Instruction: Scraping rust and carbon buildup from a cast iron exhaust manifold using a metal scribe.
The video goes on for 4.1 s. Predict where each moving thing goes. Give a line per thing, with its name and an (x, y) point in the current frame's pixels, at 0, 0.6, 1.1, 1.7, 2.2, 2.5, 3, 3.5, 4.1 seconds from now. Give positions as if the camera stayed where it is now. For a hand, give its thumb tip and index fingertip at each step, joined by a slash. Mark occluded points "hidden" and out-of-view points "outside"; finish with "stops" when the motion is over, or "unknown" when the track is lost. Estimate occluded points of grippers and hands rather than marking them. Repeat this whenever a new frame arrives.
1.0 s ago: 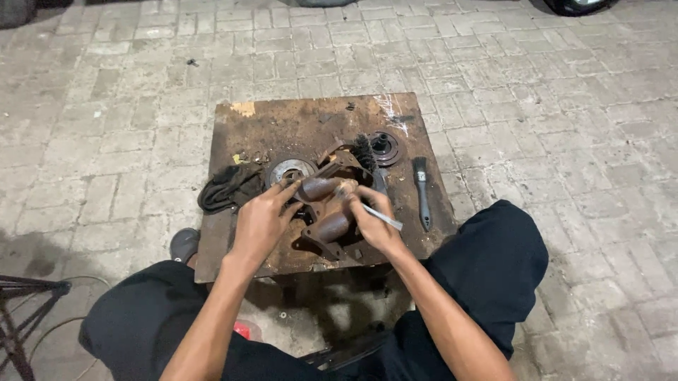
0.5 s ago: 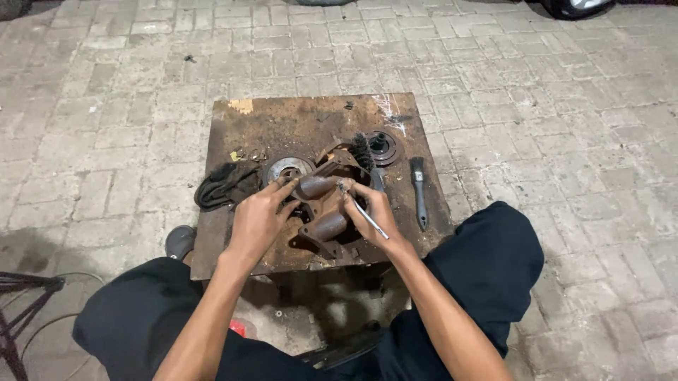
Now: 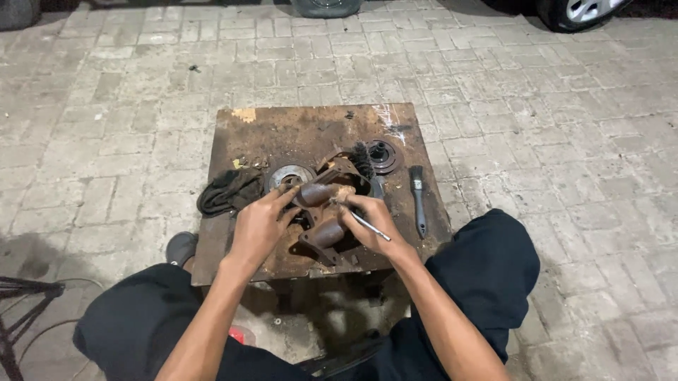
thin metal scribe: (368, 224) (376, 213) (375, 221) (373, 215) (373, 220) (374, 215) (373, 215) (373, 210) (374, 218)
right hand: (339, 207)/(347, 221) (357, 190)/(354, 205) (343, 200)/(346, 213) (356, 192)/(353, 206) (346, 200)/(345, 214) (359, 191)/(354, 205) (358, 191)/(355, 207) (357, 188)/(355, 203) (347, 194)/(346, 211)

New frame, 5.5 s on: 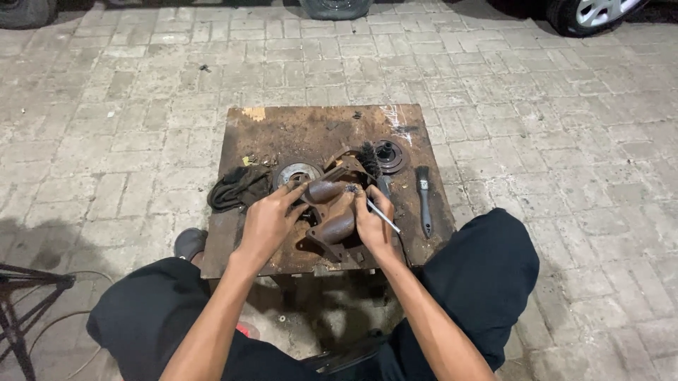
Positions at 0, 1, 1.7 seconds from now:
thin metal scribe: (379, 213) (380, 204) (368, 223)
right hand: (361, 192)/(361, 207) (366, 183)/(363, 198) (349, 204)/(352, 219)

